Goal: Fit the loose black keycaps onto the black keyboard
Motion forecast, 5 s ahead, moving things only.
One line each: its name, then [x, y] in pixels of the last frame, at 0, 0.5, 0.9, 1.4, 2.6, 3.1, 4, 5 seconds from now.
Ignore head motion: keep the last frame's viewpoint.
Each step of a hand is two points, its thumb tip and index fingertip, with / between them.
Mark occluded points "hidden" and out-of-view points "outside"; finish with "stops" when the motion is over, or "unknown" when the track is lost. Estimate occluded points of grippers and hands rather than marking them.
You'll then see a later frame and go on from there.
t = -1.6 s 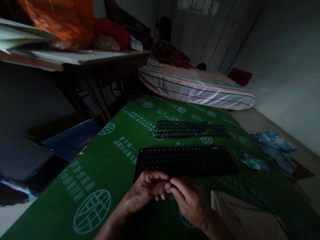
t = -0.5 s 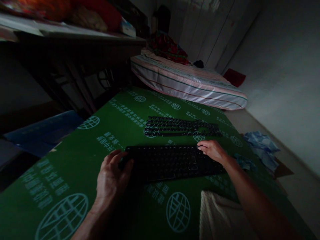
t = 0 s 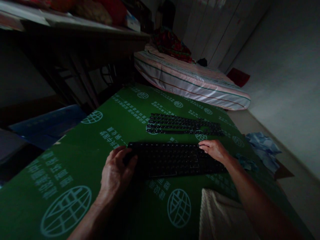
left hand: [136, 156]/[133, 151] [136, 157]/[133, 152] [136, 156]/[133, 153] [136, 156]/[134, 153] [137, 156]/[134, 153] [136, 156]/[135, 154] [138, 157]/[136, 155] [178, 166]/[180, 158]
right hand: [200, 147]/[198, 146] [200, 147]/[197, 147] [200, 147]/[197, 146] [200, 147]/[197, 146] [201, 147]/[199, 147] [202, 147]/[202, 151] stops

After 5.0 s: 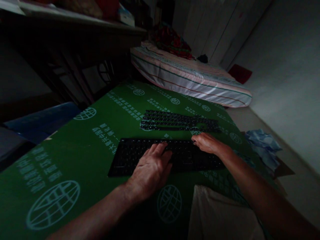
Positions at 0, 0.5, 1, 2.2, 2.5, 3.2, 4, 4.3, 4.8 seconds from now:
left hand: [169, 162]/[171, 155] [193, 153]/[193, 142] [192, 150]/[194, 144] [183, 140]/[184, 139] [174, 133]/[177, 128] [175, 133]/[178, 129] stops

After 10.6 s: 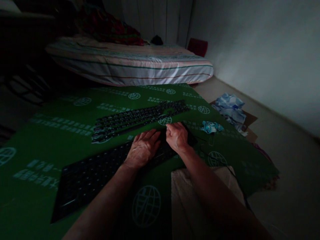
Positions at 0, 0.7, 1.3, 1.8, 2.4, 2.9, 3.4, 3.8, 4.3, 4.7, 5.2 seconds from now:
left hand: [158, 142]/[160, 133] [158, 142]/[160, 133] [153, 140]/[152, 133] [159, 143]/[160, 134] [159, 143]/[160, 134] [158, 143]/[157, 133] [157, 143]/[155, 134] [157, 141]/[156, 132] [158, 139]/[160, 131] stops

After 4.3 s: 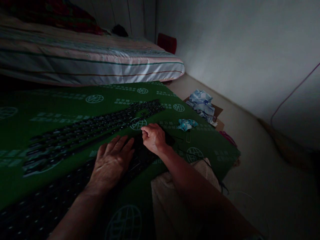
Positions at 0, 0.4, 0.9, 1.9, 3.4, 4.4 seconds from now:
black keycap: hidden hidden hidden [129, 107] [138, 136] [138, 142]
left hand: [131, 151]/[133, 141] [131, 151]/[133, 141] [129, 154]/[133, 143] [125, 160]/[132, 147] [129, 156]/[131, 145] [125, 154]/[121, 153]
right hand: [145, 132]/[140, 132] [145, 132]/[140, 132] [144, 135]/[138, 135] [131, 107]/[130, 109] [140, 137]/[138, 139] [141, 143]/[138, 144]

